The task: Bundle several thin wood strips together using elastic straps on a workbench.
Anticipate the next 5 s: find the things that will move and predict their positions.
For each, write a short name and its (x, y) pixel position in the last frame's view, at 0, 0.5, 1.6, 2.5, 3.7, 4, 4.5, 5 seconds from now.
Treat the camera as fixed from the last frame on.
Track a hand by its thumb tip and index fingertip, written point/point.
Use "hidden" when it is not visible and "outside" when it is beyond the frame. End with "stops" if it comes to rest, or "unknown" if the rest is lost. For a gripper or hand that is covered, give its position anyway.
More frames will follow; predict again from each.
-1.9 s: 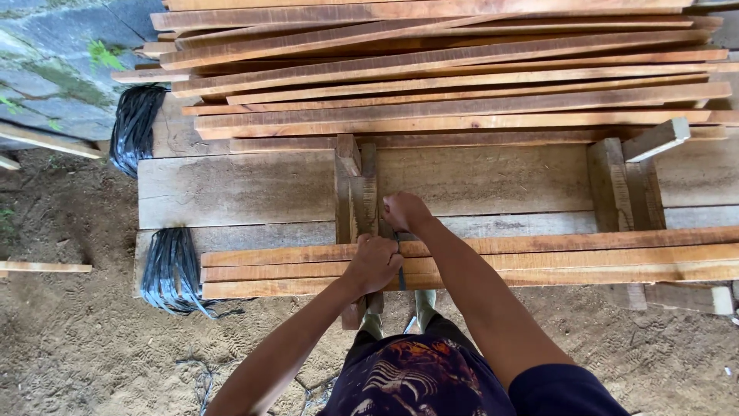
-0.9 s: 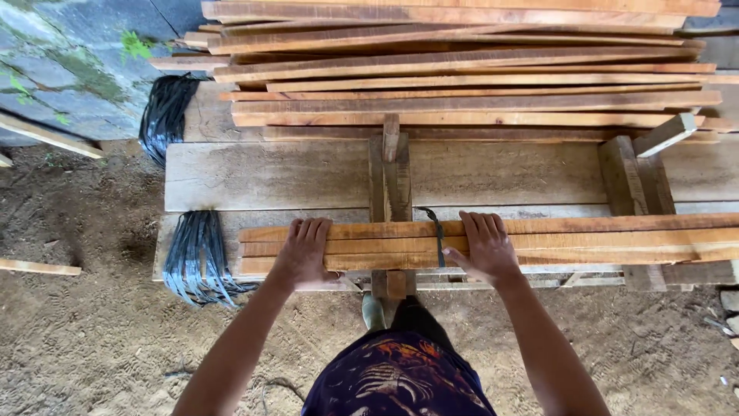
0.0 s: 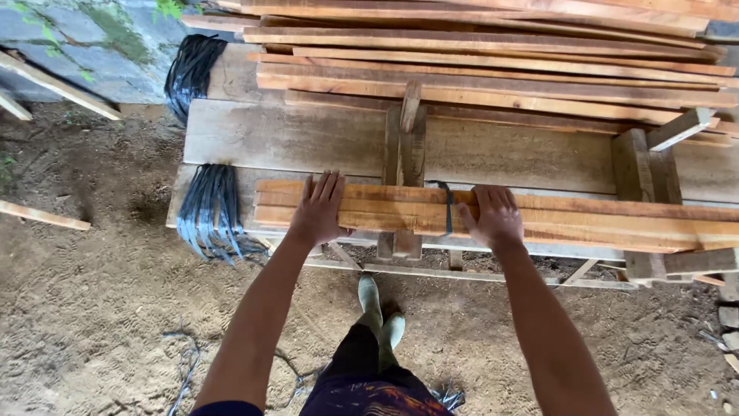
black elastic strap: hidden hidden (229, 196) (271, 225) (519, 238) (544, 198) (549, 163) (602, 135)
left hand: (349, 235)/(342, 177) (339, 240)/(343, 191) (239, 205)/(244, 199) (280, 255)/(282, 250) (502, 232)/(500, 235) (534, 198)/(540, 198) (519, 147)/(520, 147) (529, 143)/(530, 150)
right hand: (459, 208)/(473, 194) (469, 194)/(488, 178) (452, 196)/(486, 179) (445, 211)/(476, 188) (556, 251)/(548, 251) (561, 219)/(565, 188) (582, 179)/(574, 172) (659, 143)/(657, 135)

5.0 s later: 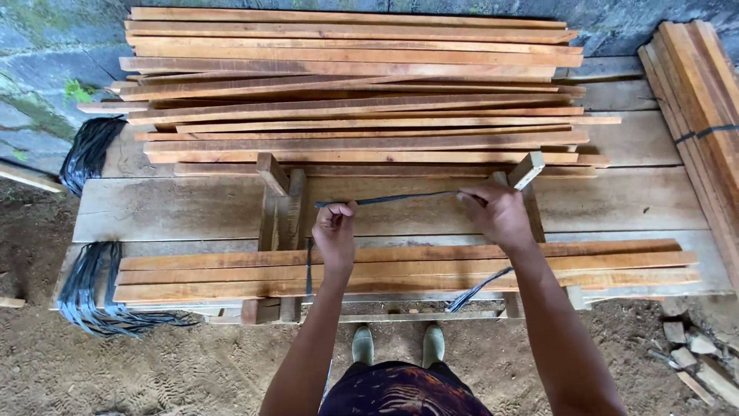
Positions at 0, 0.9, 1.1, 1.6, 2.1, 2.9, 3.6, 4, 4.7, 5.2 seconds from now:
black elastic strap: (410, 195) (457, 217) (457, 221) (482, 240) (506, 258) (528, 261) (537, 289) (516, 270) (510, 228) (506, 233)
left hand: (352, 207)/(351, 214) (447, 297)/(442, 244) (447, 297)/(441, 247) (445, 306)/(460, 288) (471, 299)/(465, 291) (490, 305)/(497, 297) (491, 322)/(504, 302) (499, 300)/(505, 292) (510, 232)/(507, 235) (512, 231)/(505, 231)
right hand: (459, 199)/(456, 192) (469, 229)/(473, 241) (471, 229)/(476, 239) (471, 232)/(468, 231) (482, 237)/(492, 246) (501, 223)/(496, 228) (555, 270)/(538, 263) (540, 241)/(531, 226) (517, 204)/(507, 205) (516, 210)/(505, 206)

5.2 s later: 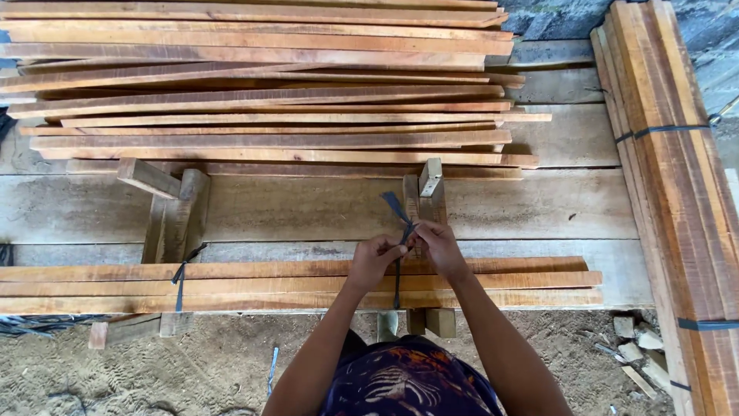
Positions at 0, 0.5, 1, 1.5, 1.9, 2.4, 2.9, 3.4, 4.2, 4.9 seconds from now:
black elastic strap: (401, 248) (390, 258) (394, 259) (394, 262) (394, 267) (396, 270) (393, 267) (398, 260) (402, 258) (396, 257)
left hand: (404, 248)/(401, 245) (393, 243)/(387, 241) (400, 250)/(394, 245) (393, 243)/(398, 247) (399, 241)/(389, 263) (392, 234)/(394, 260) (389, 239)/(390, 248) (372, 249)/(365, 255) (382, 235)/(388, 248) (389, 254)/(395, 270)
right hand: (414, 224)/(405, 219) (402, 239)/(400, 231) (396, 242)/(397, 244) (398, 239)/(395, 239) (408, 253)/(397, 248) (408, 250)/(398, 243) (405, 249)/(398, 243) (411, 232)/(427, 243) (409, 208)/(401, 215) (386, 200)/(394, 216)

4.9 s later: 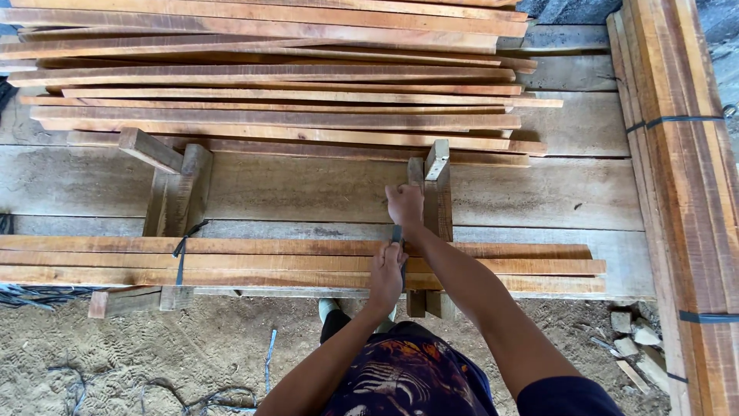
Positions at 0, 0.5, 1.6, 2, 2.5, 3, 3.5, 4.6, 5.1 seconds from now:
black elastic strap: (400, 243) (398, 245) (406, 255) (404, 255) (402, 254) (396, 249) (396, 258) stops
left hand: (394, 240)/(399, 256) (392, 244)/(396, 265) (394, 239)/(409, 251) (391, 241)/(395, 260) (396, 252)/(396, 271) (392, 235)/(396, 252) (390, 249)/(392, 271) (394, 231)/(388, 242) (384, 213)/(391, 219)
right hand: (391, 186)/(399, 202) (375, 204)/(383, 215) (416, 200)/(409, 213) (422, 195)/(425, 204) (380, 211)/(384, 216) (380, 201)/(386, 219) (382, 210)/(385, 221) (433, 210)/(422, 228) (408, 266)/(406, 258)

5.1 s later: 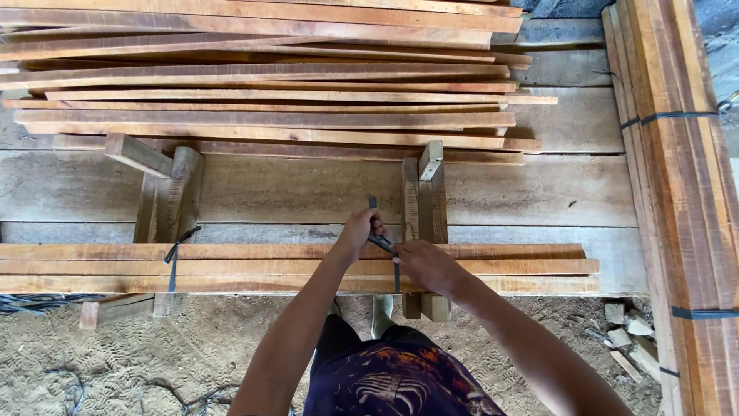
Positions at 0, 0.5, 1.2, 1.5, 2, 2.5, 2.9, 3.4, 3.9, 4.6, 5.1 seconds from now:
left hand: (375, 209)/(381, 215) (389, 235)/(390, 247) (402, 228)/(401, 242) (405, 237)/(395, 227) (397, 243)/(392, 240) (398, 241)/(394, 241) (396, 247)/(392, 240) (387, 244)/(380, 233) (394, 241)/(380, 237) (396, 244)/(395, 239) (394, 241)/(393, 239)
right hand: (399, 261)/(397, 253) (398, 260)/(399, 255) (423, 232)/(421, 255) (414, 222)/(420, 247) (376, 212)/(375, 202) (397, 251)/(395, 238) (398, 249)/(395, 240) (400, 247)/(397, 239) (399, 240)/(397, 237) (403, 234)/(406, 241) (401, 233)/(402, 239)

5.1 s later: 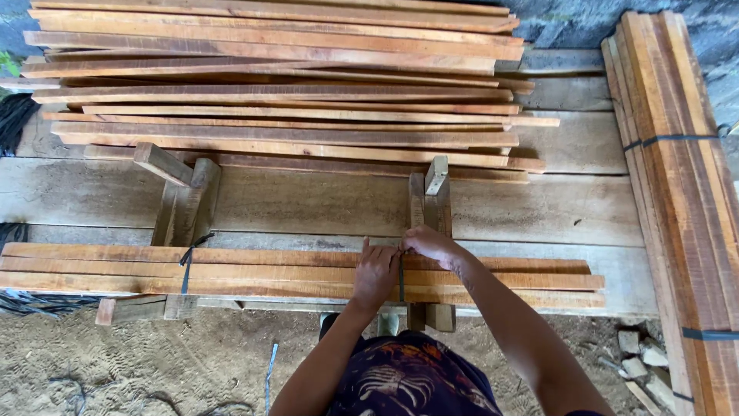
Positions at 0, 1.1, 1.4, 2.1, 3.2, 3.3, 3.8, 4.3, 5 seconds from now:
bundle of thin wood strips: (296, 274) (296, 274) (296, 274) (292, 279) (261, 294) (260, 295) (264, 274) (267, 252) (267, 252)
black elastic strap: (187, 262) (187, 262) (187, 262) (187, 262) (171, 266) (171, 267) (175, 246) stops
black elastic strap: (401, 263) (400, 261) (400, 259) (409, 244) (396, 260) (398, 261) (401, 243) (404, 247) (407, 251)
left hand: (397, 254)/(396, 253) (403, 274)/(397, 280) (404, 279)/(398, 279) (324, 266)/(317, 249) (253, 300)/(234, 250) (252, 302)/(236, 252) (248, 281)/(246, 234) (248, 235)/(235, 234) (294, 265)/(289, 227)
right hand: (404, 247)/(405, 253) (385, 221)/(401, 234) (385, 223)/(400, 236) (357, 234)/(372, 243) (340, 291)/(367, 253) (342, 286)/(368, 255) (353, 257)/(372, 244) (354, 214)/(378, 236) (287, 233)/(302, 227)

